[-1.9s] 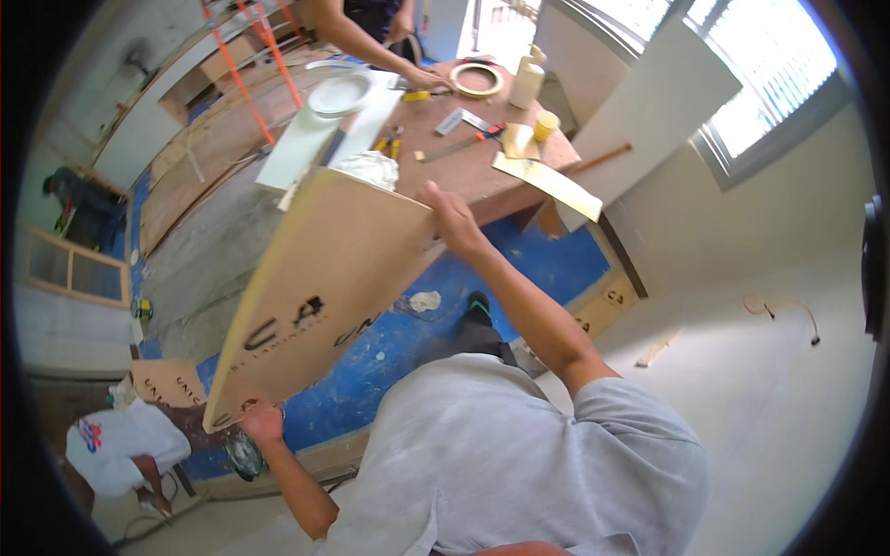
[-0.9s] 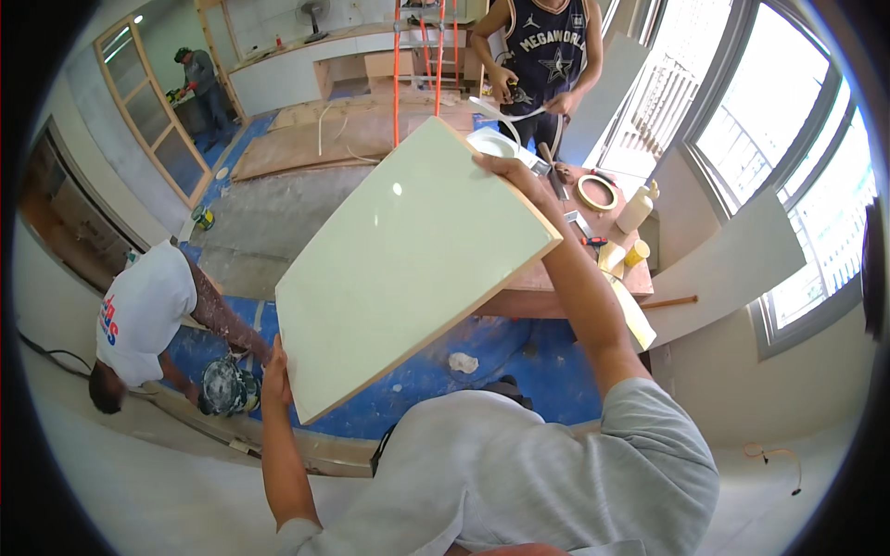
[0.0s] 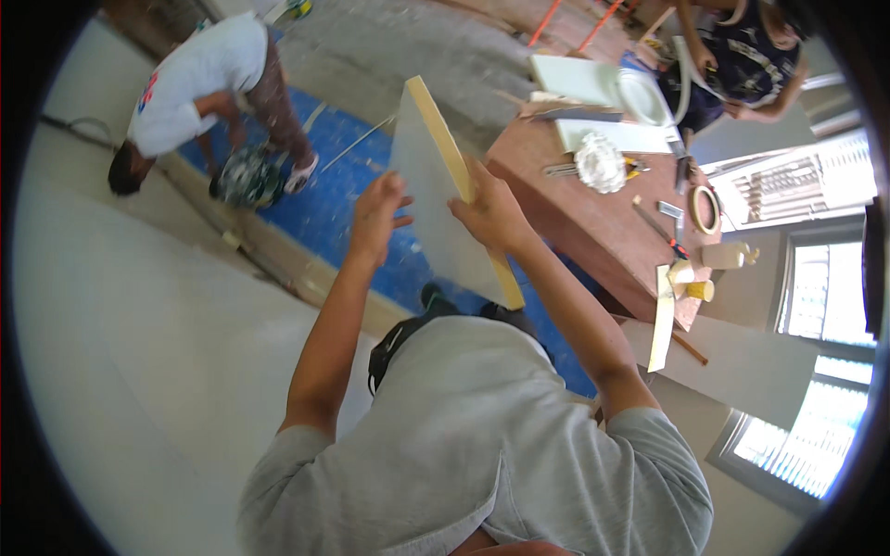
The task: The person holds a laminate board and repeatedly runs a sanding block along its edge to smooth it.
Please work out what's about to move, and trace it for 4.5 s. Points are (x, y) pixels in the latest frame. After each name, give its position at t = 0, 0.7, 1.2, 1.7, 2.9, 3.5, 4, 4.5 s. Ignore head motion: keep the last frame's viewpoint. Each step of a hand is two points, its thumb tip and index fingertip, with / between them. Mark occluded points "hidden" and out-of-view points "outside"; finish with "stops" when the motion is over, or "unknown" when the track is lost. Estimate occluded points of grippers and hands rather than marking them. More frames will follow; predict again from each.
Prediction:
small laminate board with printed brown backing: (445, 202) (396, 233) (417, 226) (418, 247) (412, 250) (407, 247) (413, 263) (410, 275)
left hand: (396, 177)/(397, 174) (373, 227)/(371, 218) (398, 242)/(397, 236) (417, 250)/(415, 251) (380, 257)/(380, 247) (368, 259)/(361, 243) (374, 282)/(374, 281) (412, 297)/(411, 292)
right hand: (457, 204)/(458, 157) (458, 289)/(455, 283) (558, 392)/(553, 392) (562, 375)/(557, 373) (458, 259)/(460, 240) (459, 252)/(461, 239) (466, 281)/(462, 266) (466, 296)/(466, 282)

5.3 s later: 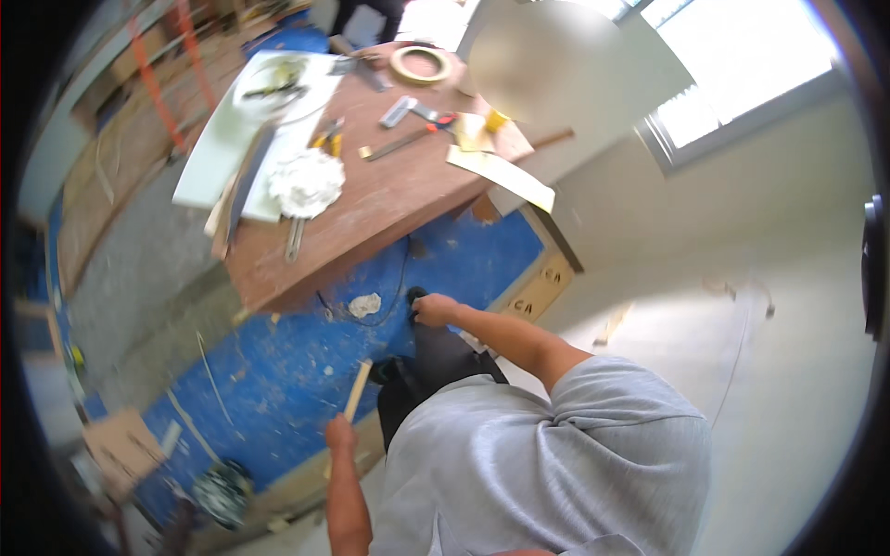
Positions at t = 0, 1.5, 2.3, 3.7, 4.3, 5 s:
small laminate board with printed brown backing: (352, 403) (585, 241) (594, 207) (585, 213) stops
left hand: (344, 425)/(343, 422) (439, 311)/(433, 299) (414, 367)/(418, 368) (437, 369)/(435, 374) (364, 314)/(377, 304) (311, 196)/(334, 170)
right hand: (417, 321)/(419, 315) (573, 263)/(575, 256) (593, 240)/(593, 237) (532, 261)/(532, 261) (411, 270)/(389, 260) (386, 222)/(358, 185)

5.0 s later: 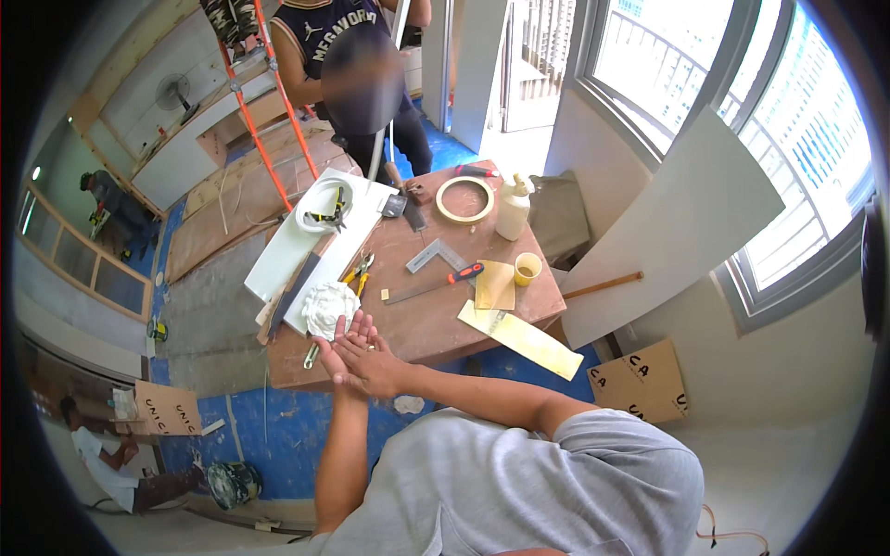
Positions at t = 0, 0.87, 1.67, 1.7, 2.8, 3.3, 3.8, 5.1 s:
left hand: (311, 335)/(343, 314) (362, 293)/(367, 291) (355, 317)/(357, 319) (350, 319)/(352, 320) (326, 337)/(368, 314) (96, 387)/(79, 340) (435, 321)/(419, 288) (360, 459)/(354, 462)
right hand: (336, 382)/(337, 341) (385, 327)/(369, 286) (396, 347)/(380, 309) (396, 346)/(383, 308) (407, 364)/(382, 337) (441, 380)/(436, 380) (407, 286)/(365, 301) (453, 379)/(444, 362)

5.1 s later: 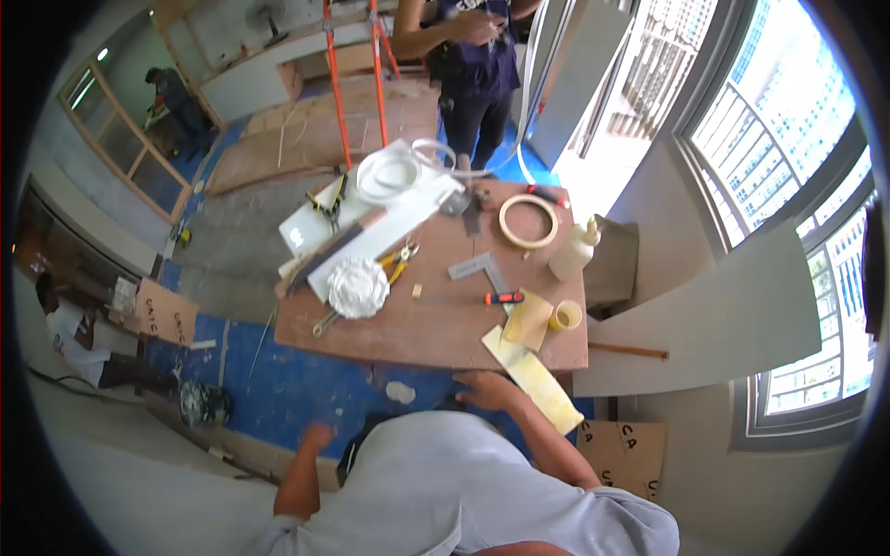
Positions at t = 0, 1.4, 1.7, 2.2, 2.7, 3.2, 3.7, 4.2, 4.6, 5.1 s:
crumpled white rag: (357, 288) (357, 288) (357, 288) (357, 288) (395, 278) (491, 284) stops
left hand: (341, 431)/(333, 431) (343, 428)/(346, 428) (331, 441)/(333, 442) (312, 473)/(316, 473) (268, 475)/(271, 475) (239, 360)/(241, 361) (248, 339)/(244, 344) (285, 232)/(288, 234) (375, 339)/(379, 339) (478, 393)/(479, 391)
right hand: (458, 398)/(456, 376) (441, 367)/(442, 366) (413, 353)/(413, 362) (347, 389)/(341, 367) (401, 284)/(404, 274) (372, 296)/(376, 279) (388, 243)/(445, 256) (371, 400)/(393, 397) (361, 478)/(381, 476) (441, 498)/(455, 496)

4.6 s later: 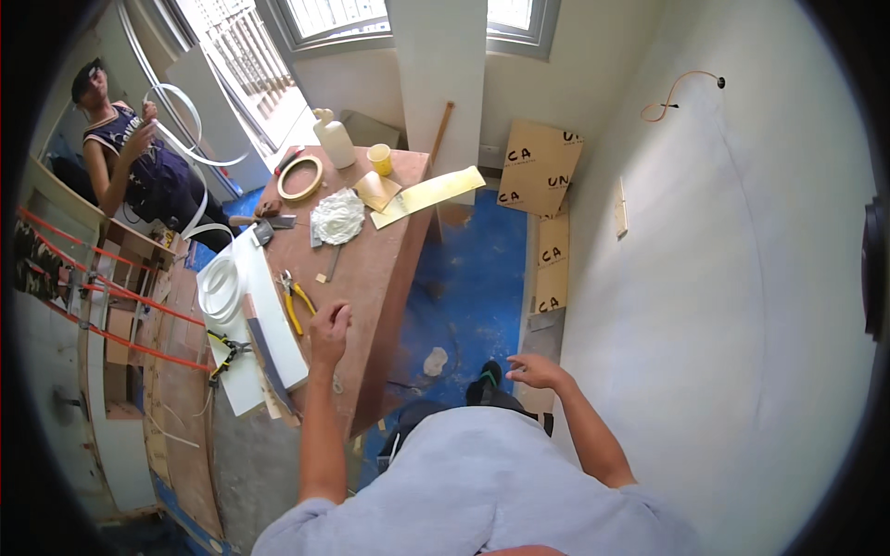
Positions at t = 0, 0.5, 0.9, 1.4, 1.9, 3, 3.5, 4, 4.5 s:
long white laminate board: (442, 83) (442, 83) (442, 83) (437, 60) (448, 63) (507, 42) (533, 46) (501, 79) (492, 85)
broom with wooden handle: (438, 139) (438, 139) (438, 139) (438, 139) (438, 139) (427, 138) (396, 138) stops
left hand: (345, 307)/(348, 306) (419, 230)/(419, 231) (404, 160)/(403, 162) (417, 147)/(415, 149) (454, 113)/(461, 116) (454, 102)/(453, 109) (414, 72)/(421, 78) (433, 42)/(441, 47) (419, 43)/(428, 50)
right hand: (507, 377)/(508, 360) (535, 299)/(536, 292) (512, 114)/(509, 116) outside outside outside (587, 13)/outside (608, 11)/(569, 5) (535, 79)/(538, 73)

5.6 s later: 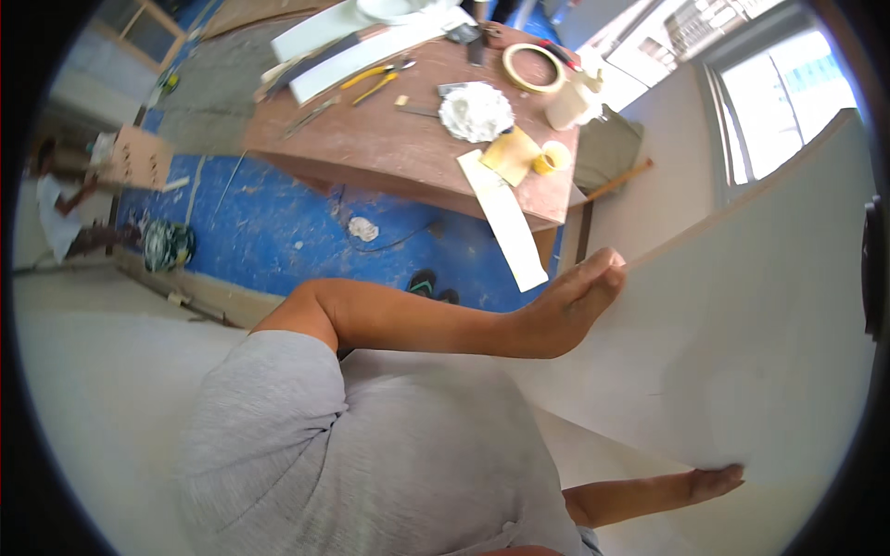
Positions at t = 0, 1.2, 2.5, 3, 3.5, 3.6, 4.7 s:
long white laminate board: (723, 347) (116, 151) (316, 208) (326, 194) (286, 240) (288, 242) (266, 121)
silver utility knife: (309, 118) (309, 118) (309, 118) (309, 118) (309, 118) (309, 118) (236, 63)
left hand: (619, 271)/(615, 290) (211, 231)/(223, 221) (332, 143)/(305, 146) (331, 123)/(304, 129) (314, 170)/(287, 170) (316, 169)/(291, 171) (219, 125)/(210, 91)
right hand: (733, 467)/(755, 451) (130, 266)/(148, 213) (427, 314)/(417, 300) (434, 305)/(428, 293) (452, 333)/(440, 317) (454, 334)/(442, 317) (465, 234)/(465, 197)

